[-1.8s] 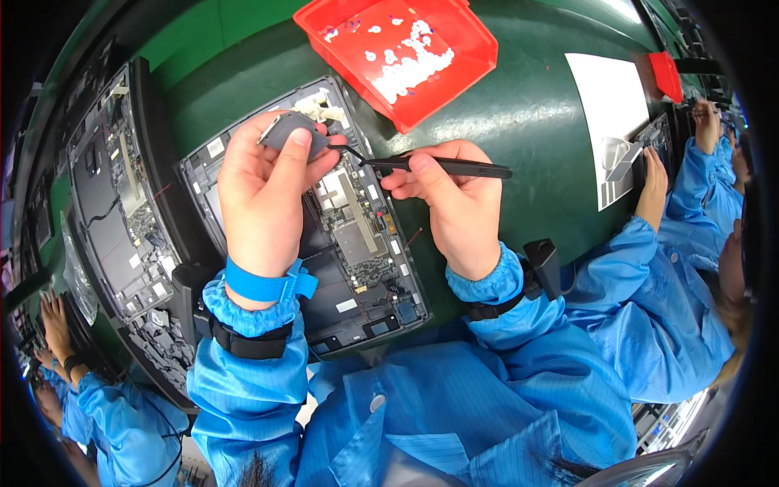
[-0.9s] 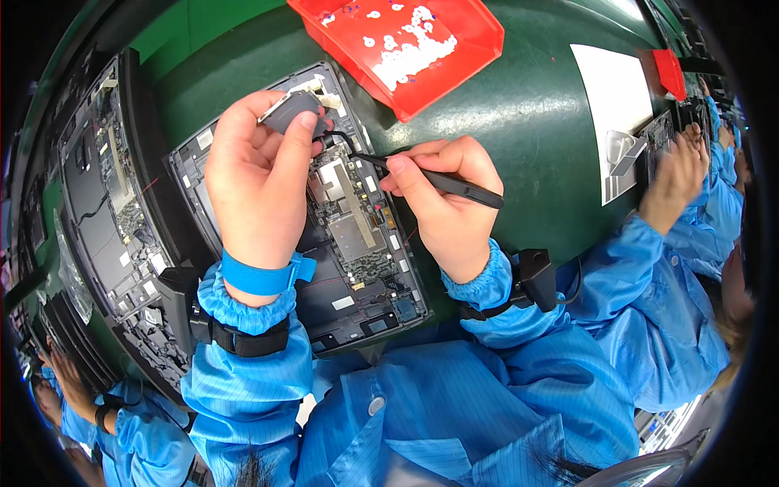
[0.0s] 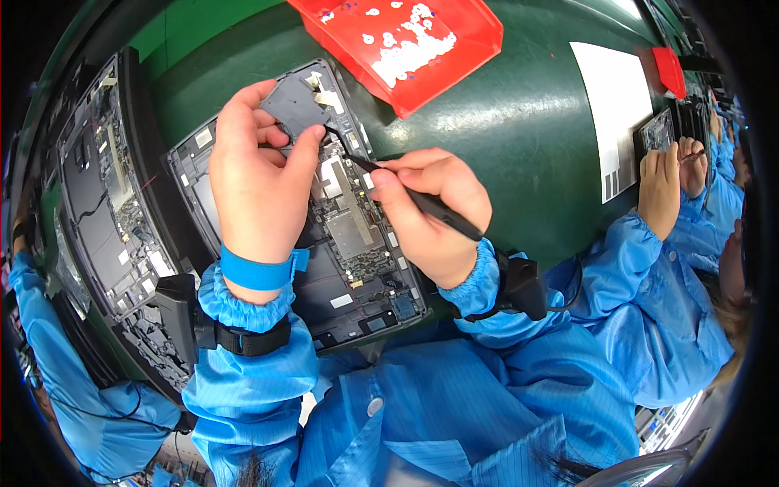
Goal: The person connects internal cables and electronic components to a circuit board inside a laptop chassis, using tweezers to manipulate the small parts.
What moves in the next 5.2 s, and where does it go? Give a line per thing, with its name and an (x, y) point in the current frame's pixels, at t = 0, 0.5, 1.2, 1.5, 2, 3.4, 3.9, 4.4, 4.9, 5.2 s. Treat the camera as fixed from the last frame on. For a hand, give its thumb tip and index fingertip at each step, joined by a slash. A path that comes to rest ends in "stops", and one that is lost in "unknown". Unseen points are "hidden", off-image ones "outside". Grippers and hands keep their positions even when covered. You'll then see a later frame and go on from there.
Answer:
black tweezers: (420, 198) (429, 189) (428, 196) (422, 208) (411, 221) (633, 238) outside hidden hidden hidden
open grey laptop chassis: (302, 213) (302, 213) (302, 213) (302, 213) (302, 213) outside hidden outside outside (76, 38)
right hand: (378, 182)/(401, 184) (387, 173)/(411, 173) (385, 181)/(408, 181) (380, 186)/(405, 190) (376, 191)/(401, 208) (597, 258)/(555, 239) outside outside outside outside

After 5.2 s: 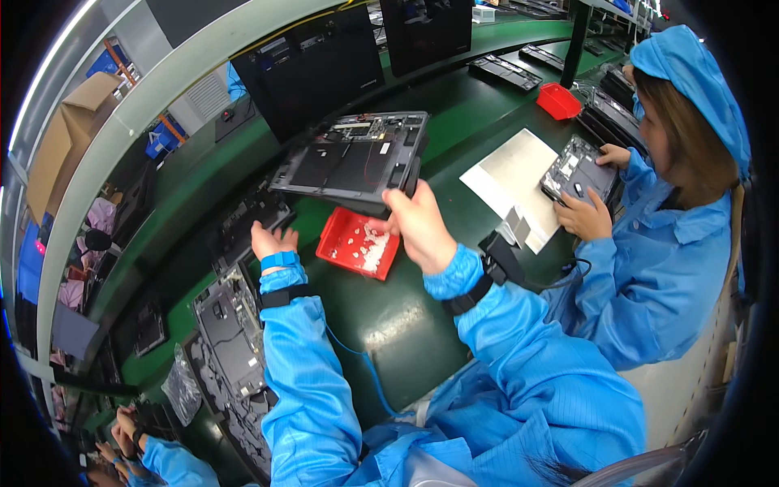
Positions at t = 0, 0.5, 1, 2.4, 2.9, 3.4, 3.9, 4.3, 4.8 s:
black tweezers: hidden (491, 346) (446, 332) (410, 359) (388, 193) (430, 329) (428, 335) (428, 343) (430, 341)
open grey laptop chassis: (353, 158) (373, 367) (363, 335) (344, 330) stops
left hand: (253, 218)/(265, 225) (332, 406)/(318, 378) (385, 421)/(360, 400) (389, 353)/(387, 345) (387, 354)/(386, 348) (383, 355)/(382, 349) (385, 362)/(384, 355) (403, 373)/(400, 359) (413, 382)/(408, 369)
right hand: (385, 191)/(389, 181) (460, 355)/(446, 343) (422, 340)/(413, 333) (402, 347)/(404, 344) (388, 202)/(396, 198) (415, 343)/(416, 331) (413, 348)/(413, 337) stops

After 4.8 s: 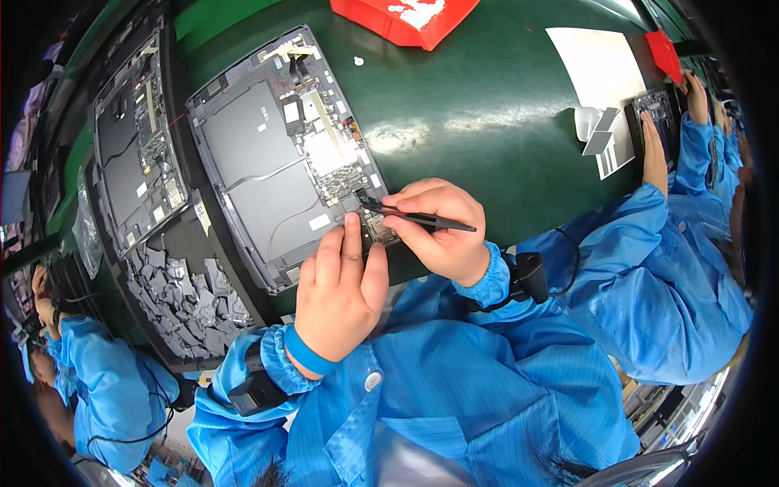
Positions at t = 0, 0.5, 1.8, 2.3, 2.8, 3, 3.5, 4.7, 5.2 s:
black tweezers: (421, 218) (430, 217) (426, 237) (434, 215) (411, 117) (378, 105) (368, 112) (396, 93) (388, 91)
small grey module with cable: hidden hidden hidden (221, 272) (165, 283) (206, 237) (335, 292) (268, 67) (271, 64)
left hand: (371, 269)/(371, 249) (370, 251)/(370, 232) (186, 287)/(178, 273) (227, 280)/(207, 268) (180, 295)/(168, 297) (198, 264)/(189, 225) (317, 306)/(322, 284) (263, 68)/(269, 64) (269, 69)/(262, 60)
right hand: (391, 219)/(404, 208) (397, 220)/(408, 207) (393, 225)/(409, 219) (410, 215)/(433, 205) (374, 123)/(382, 95) (350, 111)/(360, 92) (341, 112)/(354, 99) (371, 95)/(382, 85) (360, 88)/(373, 86)

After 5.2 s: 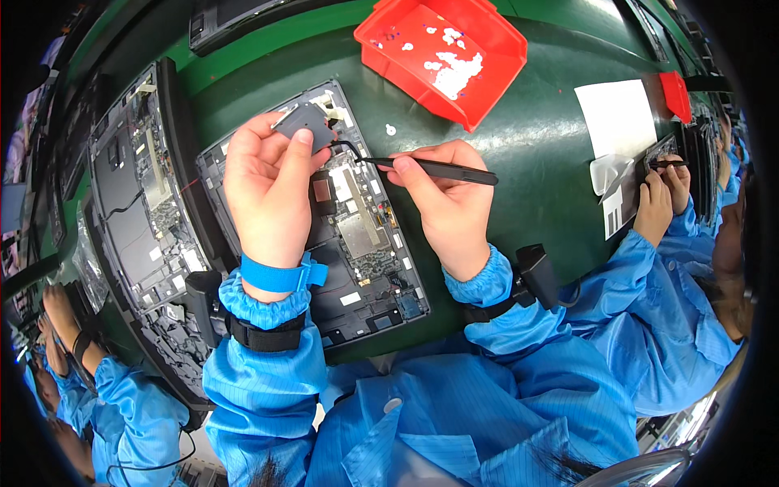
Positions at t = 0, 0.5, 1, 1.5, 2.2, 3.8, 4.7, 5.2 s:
black tweezers: (432, 168) (432, 173) (433, 171) (434, 173) (422, 197) (474, 30) (438, 237) (476, 242)
open grey laptop chassis: (319, 219) (319, 219) (319, 219) (319, 219) (319, 219) (323, 231) (328, 228) (342, 245)
small grey module with cable: (304, 127) (307, 127) (308, 129) (307, 127) (311, 129) (323, 107) (322, 102) (334, 109)
red plastic bin with white scraps: (442, 58) (442, 58) (442, 58) (442, 58) (442, 58) (449, 43) (475, 37) (475, 37)
left hand: (302, 132)/(290, 116) (308, 136)/(292, 118) (309, 131)/(290, 114) (308, 130)/(289, 113) (316, 136)/(287, 120) (331, 313)/(266, 290) (324, 291)/(266, 273) (297, 265)/(281, 244)
right hand: (403, 163)/(415, 159) (405, 165)/(414, 162) (407, 163)/(415, 162) (404, 162)/(419, 162) (388, 181)/(407, 183) (501, 52)/(496, 44) (407, 264)/(403, 237) (441, 261)/(432, 233)

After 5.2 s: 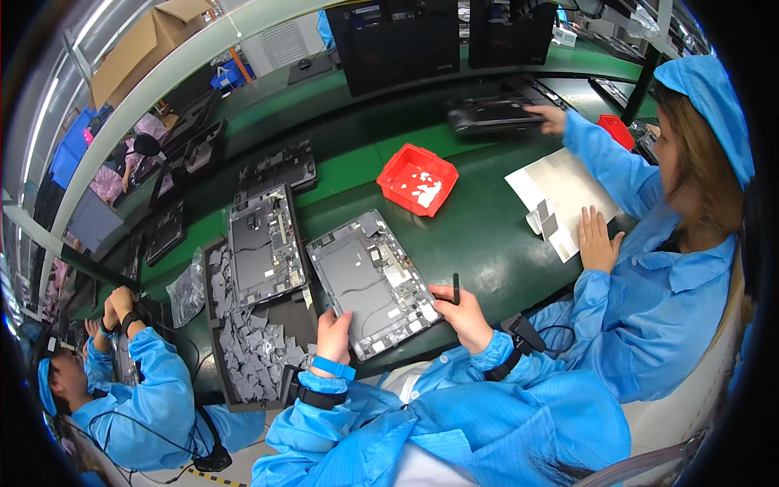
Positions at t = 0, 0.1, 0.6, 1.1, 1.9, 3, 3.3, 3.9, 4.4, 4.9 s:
black tweezers: (456, 289) (471, 285) (484, 230) hidden hidden hidden (461, 296) (409, 335) (419, 320) (413, 335)
open grey laptop chassis: (371, 284) (378, 288) (383, 214) (347, 139) (322, 161) stops
open grey laptop chassis: (278, 169) (278, 169) (278, 169) (278, 169) (257, 191) (326, 171) (398, 265) (366, 284) stops
small grey module with cable: (370, 224) (374, 227) (342, 155) hidden hidden hidden hidden hidden hidden hidden
left hand: (346, 311)/(337, 306) (350, 311)/(354, 308) (360, 289)/(371, 272) (262, 345)/(252, 333) (264, 354)/(248, 344) (280, 350)/(267, 333) (343, 360)/(337, 339) (398, 305)/(404, 296) (398, 314)/(401, 308) (399, 314)/(403, 305)
right hand: (434, 302)/(428, 288) (442, 297)/(441, 282) (447, 236)/(453, 206) (386, 109)/(386, 114) (286, 173)/(292, 168) (359, 169)/(364, 151) (426, 293)/(434, 276) (397, 347)/(390, 353) (413, 315)/(412, 307) (414, 316)/(419, 313)

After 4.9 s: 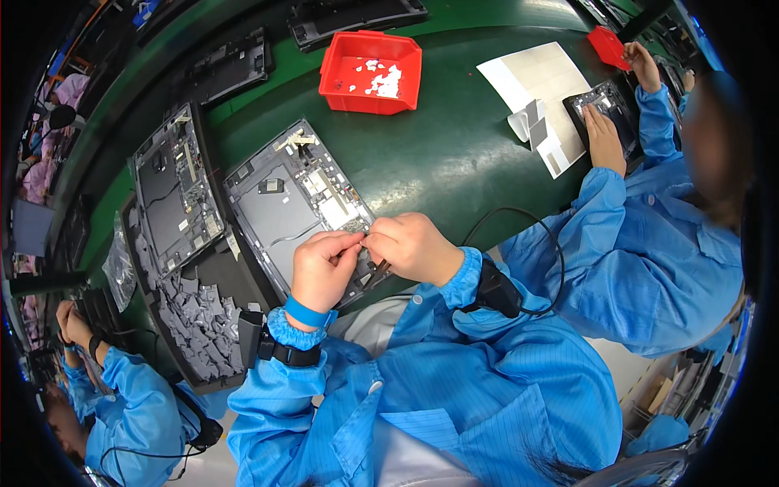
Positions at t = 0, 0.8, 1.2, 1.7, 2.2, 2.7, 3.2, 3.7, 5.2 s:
black tweezers: (376, 275) (384, 90) (331, 75) (413, 237) (413, 248) (411, 258) (430, 245) (430, 248) (429, 222)
red plastic bin with white scraps: (371, 73) (369, 72) (361, 54) (365, 78) stops
left hand: (354, 247)/(358, 236) (355, 254)/(356, 247) (357, 259)/(355, 255) (357, 263)/(356, 257) (361, 268)/(361, 260) (368, 286)/(369, 261) (368, 283)/(377, 261) (365, 293)/(375, 264) (182, 323)/(178, 323)
right hand: (375, 249)/(380, 245) (386, 102)/(394, 93) (333, 86)/(349, 78) (395, 251)/(390, 233) (390, 258)/(391, 244) (390, 262)/(392, 249) (399, 252)/(404, 236) (402, 252)/(410, 235) (409, 228)/(414, 214)

